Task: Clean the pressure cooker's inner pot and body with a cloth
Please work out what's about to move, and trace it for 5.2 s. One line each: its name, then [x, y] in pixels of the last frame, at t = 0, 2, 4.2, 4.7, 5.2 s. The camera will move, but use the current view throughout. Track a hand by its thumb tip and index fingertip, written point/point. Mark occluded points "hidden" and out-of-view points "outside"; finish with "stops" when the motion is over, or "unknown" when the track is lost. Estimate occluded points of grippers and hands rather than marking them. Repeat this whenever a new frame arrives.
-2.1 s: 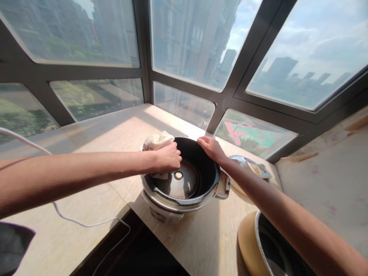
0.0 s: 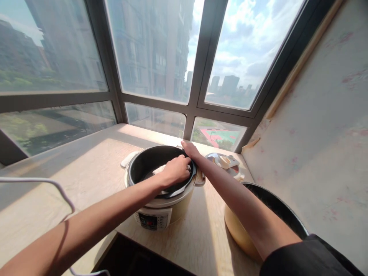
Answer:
beige patterned cloth: [168, 172] [157, 155] [150, 171] [168, 180] [177, 154]
left hand: [185, 169]/[188, 168] [169, 147]/[171, 147] [160, 175]/[159, 157] [198, 181]/[201, 168] [202, 157]/[201, 155]

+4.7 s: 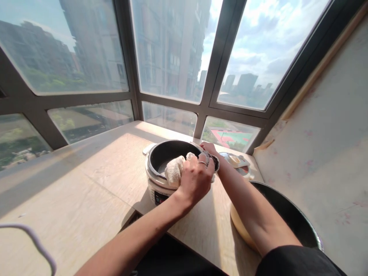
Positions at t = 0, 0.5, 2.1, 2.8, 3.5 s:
beige patterned cloth: [179, 169] [188, 148] hidden [152, 194] [205, 203]
left hand: [206, 172]/[209, 161] [211, 152]/[210, 151] unknown

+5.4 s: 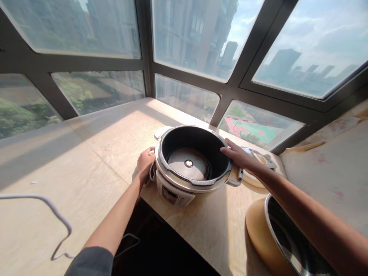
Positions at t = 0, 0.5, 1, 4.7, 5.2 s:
beige patterned cloth: [152, 163] [153, 162] hidden [171, 192] [136, 154]
pressure cooker body: hidden [191, 166] [190, 167] [183, 157] [177, 153]

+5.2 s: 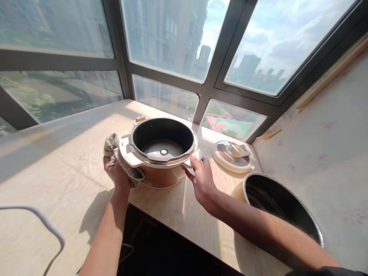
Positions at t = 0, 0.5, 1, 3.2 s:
beige patterned cloth: [120, 159] [166, 189] [174, 184] [150, 181]
left hand: [122, 146]/[112, 141] [164, 191]/[152, 187] [175, 188]/[168, 183] [147, 175]/[134, 171]
right hand: [191, 154]/[194, 154] [196, 142]/[197, 143] [167, 127]/[170, 124] [186, 125]/[190, 130]

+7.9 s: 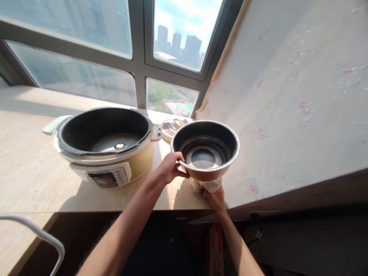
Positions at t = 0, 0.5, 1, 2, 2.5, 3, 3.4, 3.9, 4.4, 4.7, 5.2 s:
beige patterned cloth: [206, 186] [196, 180] stops
gold inner pot with dark lining: [205, 151] [216, 149] [204, 120] [79, 102] [91, 112] [102, 121] [110, 129] [117, 135] [121, 137] [117, 135] [116, 135]
left hand: [184, 161]/[179, 159] [172, 162]/[169, 160] [143, 132]/[154, 128] outside/[15, 101] [30, 107]/[29, 111] [46, 112]/[43, 119] [61, 122]/[60, 126] [72, 128]/[73, 118] [74, 135]/[84, 134] [75, 135]/[83, 128] [74, 133]/[78, 120]

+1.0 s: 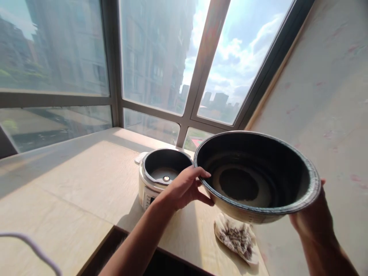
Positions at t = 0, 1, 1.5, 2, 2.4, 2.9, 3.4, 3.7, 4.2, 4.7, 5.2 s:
gold inner pot with dark lining: [253, 176] [170, 150] [169, 155] [170, 159] [170, 164] [171, 169] stops
left hand: [210, 176]/[212, 173] [143, 141]/[144, 147] [146, 149]/[144, 151] [147, 151]/[145, 155] [148, 156]/[147, 159] [149, 160]/[148, 153] [147, 164]/[150, 164] [148, 164]/[151, 160] [149, 163]/[150, 154] stops

